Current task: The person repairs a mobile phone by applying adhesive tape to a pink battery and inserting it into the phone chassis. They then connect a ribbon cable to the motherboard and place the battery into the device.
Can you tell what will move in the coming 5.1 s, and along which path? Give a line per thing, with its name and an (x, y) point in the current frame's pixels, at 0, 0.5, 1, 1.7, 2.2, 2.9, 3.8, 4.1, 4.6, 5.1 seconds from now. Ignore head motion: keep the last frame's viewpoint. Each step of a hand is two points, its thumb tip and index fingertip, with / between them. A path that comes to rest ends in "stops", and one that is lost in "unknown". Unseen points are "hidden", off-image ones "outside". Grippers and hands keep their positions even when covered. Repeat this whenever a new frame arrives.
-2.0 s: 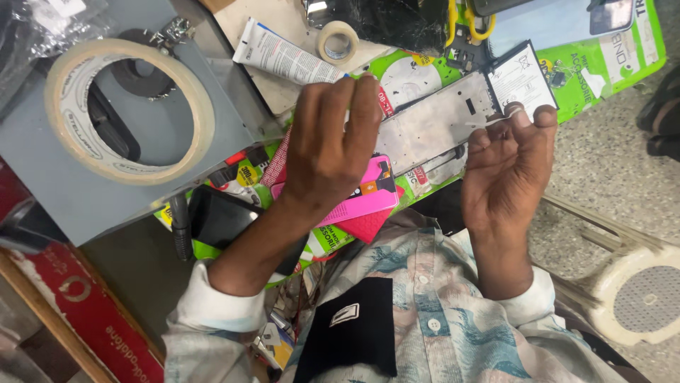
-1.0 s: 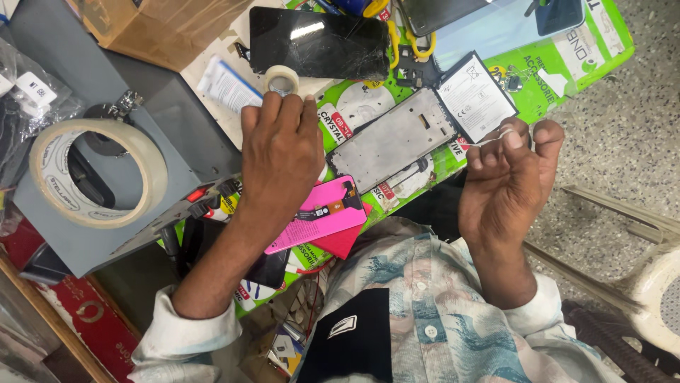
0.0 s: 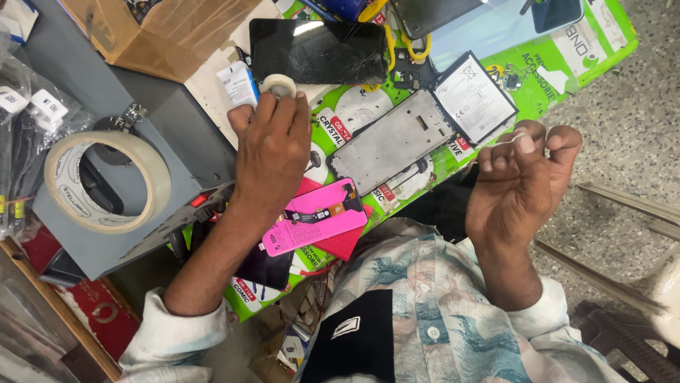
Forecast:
white and blue glue tube: (243, 94) (253, 109) stops
small white adhesive tape strip: (507, 140) (492, 135) (408, 163) (391, 185) (388, 193) (444, 168) (399, 160) (396, 163) stops
pink phone panel with ribbon cable: (313, 217) (313, 217) (313, 217) (313, 217) (313, 217) (311, 213) (296, 182) (274, 177) stops
left hand: (303, 121)/(302, 96) (312, 134)/(306, 101) (407, 182)/(393, 152) (387, 191)/(383, 182) (388, 202)/(383, 187) (336, 240)/(319, 182) (347, 210)/(320, 144) (338, 205)/(308, 140) stops
right hand: (526, 142)/(548, 151) (510, 133)/(532, 132) (429, 159)/(443, 151) (422, 198)/(430, 173) (405, 200)/(408, 194) (457, 168)/(454, 161) (410, 166)/(415, 165) (404, 169)/(411, 171) stops

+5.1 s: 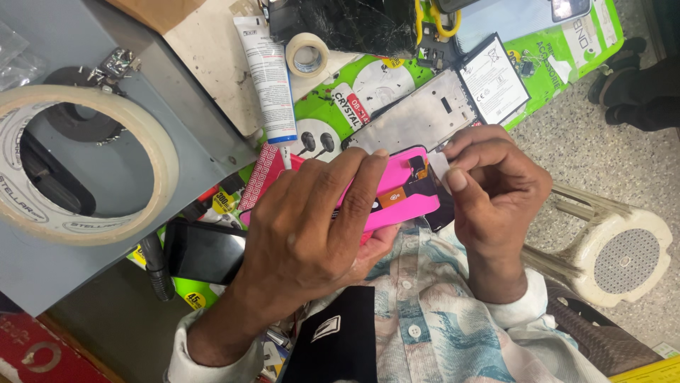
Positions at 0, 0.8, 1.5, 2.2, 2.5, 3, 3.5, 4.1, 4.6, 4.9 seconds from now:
pink phone panel with ribbon cable: (359, 198) (360, 196) (357, 192) (359, 190) (358, 190) (358, 189) stops
left hand: (387, 214)/(376, 148) (389, 213)/(374, 150) (386, 209)/(371, 146) (387, 204)/(369, 148) (390, 204)/(368, 147) (391, 203)/(367, 148) (389, 205)/(366, 144) (390, 195)/(350, 138) (397, 198)/(351, 141) (400, 200)/(353, 142)
right hand: (452, 173)/(457, 174) (450, 167)/(456, 172) (448, 164)/(452, 165) (449, 163)/(455, 162) (447, 161)/(454, 160) (445, 161)/(455, 159) (443, 166)/(452, 156) (472, 174)/(456, 160) (449, 179)/(452, 179) (455, 179)/(455, 180)

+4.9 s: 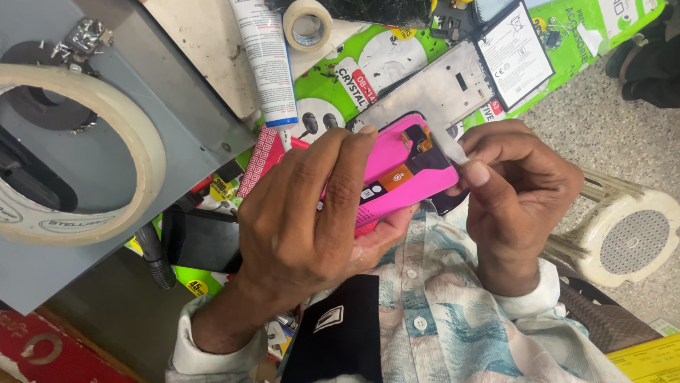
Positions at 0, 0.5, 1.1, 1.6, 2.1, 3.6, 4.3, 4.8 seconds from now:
right hand: (473, 166)/(472, 166) (479, 172)/(473, 167) (481, 176)/(476, 165) (484, 176)/(479, 166) (483, 179)/(483, 164) (475, 181)/(474, 162) (479, 164)/(477, 162) (492, 175)/(484, 170)

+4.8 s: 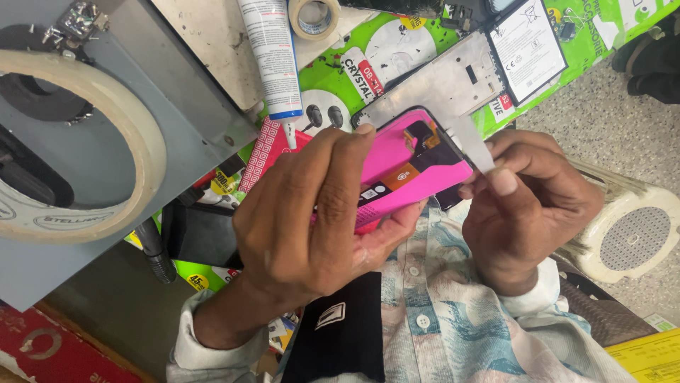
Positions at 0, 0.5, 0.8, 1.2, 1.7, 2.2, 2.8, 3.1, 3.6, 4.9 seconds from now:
small white adhesive tape strip: (473, 145) (504, 115) (482, 116) (419, 141) (391, 151) (396, 161) (483, 139) (466, 150) (472, 163) (462, 159)
pink phone panel with ribbon cable: (374, 178) (362, 186) (337, 183) (332, 189) (332, 189) (332, 189) (331, 183) (332, 181) (379, 192) (382, 188)
left hand: (415, 178)/(361, 125) (395, 212)/(381, 143) (361, 210)/(369, 162) (417, 185)/(397, 152) (384, 158)/(378, 148) (387, 173)/(376, 163) (377, 206)/(379, 138) (365, 213)/(374, 143) (405, 210)/(414, 125) (409, 194)/(416, 118)
right hand: (503, 174)/(494, 168) (538, 143)/(531, 144) (511, 140)/(509, 141) (456, 161)/(455, 160) (423, 171)/(422, 165) (414, 171)/(415, 149) (492, 138)/(489, 134) (482, 149)/(473, 151) (484, 161)/(482, 162) (471, 159)/(472, 161)

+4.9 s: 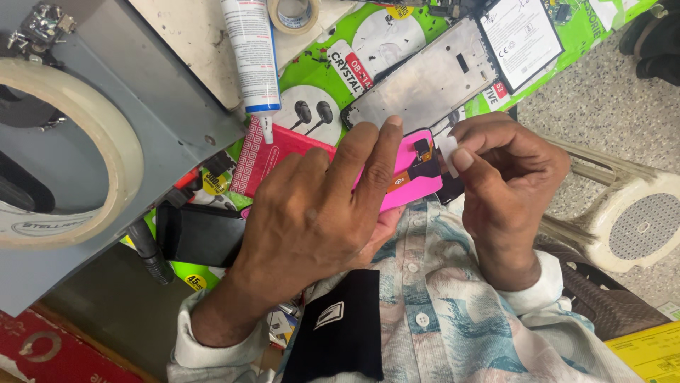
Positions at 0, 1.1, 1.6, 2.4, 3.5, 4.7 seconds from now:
small white adhesive tape strip: (449, 154) (444, 152) (442, 153) (444, 153) (445, 155) (433, 146)
right hand: (459, 154)/(461, 156) (452, 152)/(456, 156) (452, 151)/(455, 155) (456, 152)/(456, 156) (457, 155)/(461, 149) (443, 156)/(440, 141)

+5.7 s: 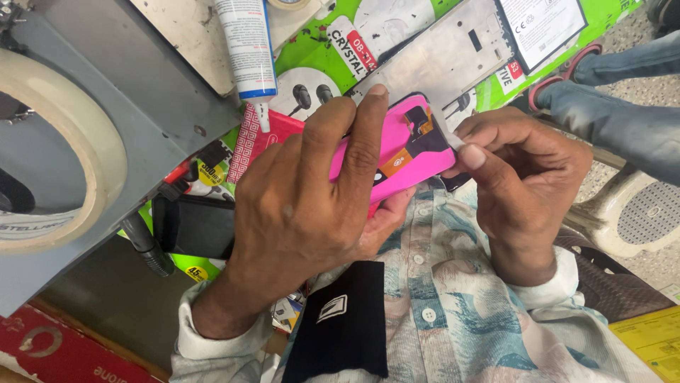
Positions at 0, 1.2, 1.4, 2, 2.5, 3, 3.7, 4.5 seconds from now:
small white adhesive tape strip: (447, 130) (455, 132) (456, 131) (450, 133) (449, 145) (436, 147) (433, 143) (430, 141)
left hand: (405, 164)/(373, 82) (407, 167)/(380, 87) (406, 168)/(378, 88) (406, 164)/(378, 82) (403, 182)/(391, 99) (389, 177)/(383, 97) (390, 171)/(372, 89) (388, 177)/(378, 95)
right hand: (470, 150)/(472, 150) (478, 159)/(481, 147) (475, 161)/(481, 149) (463, 175)/(475, 146) (465, 132)/(448, 132) (438, 134)/(442, 134) (479, 134)/(457, 140) (449, 158)/(448, 136)

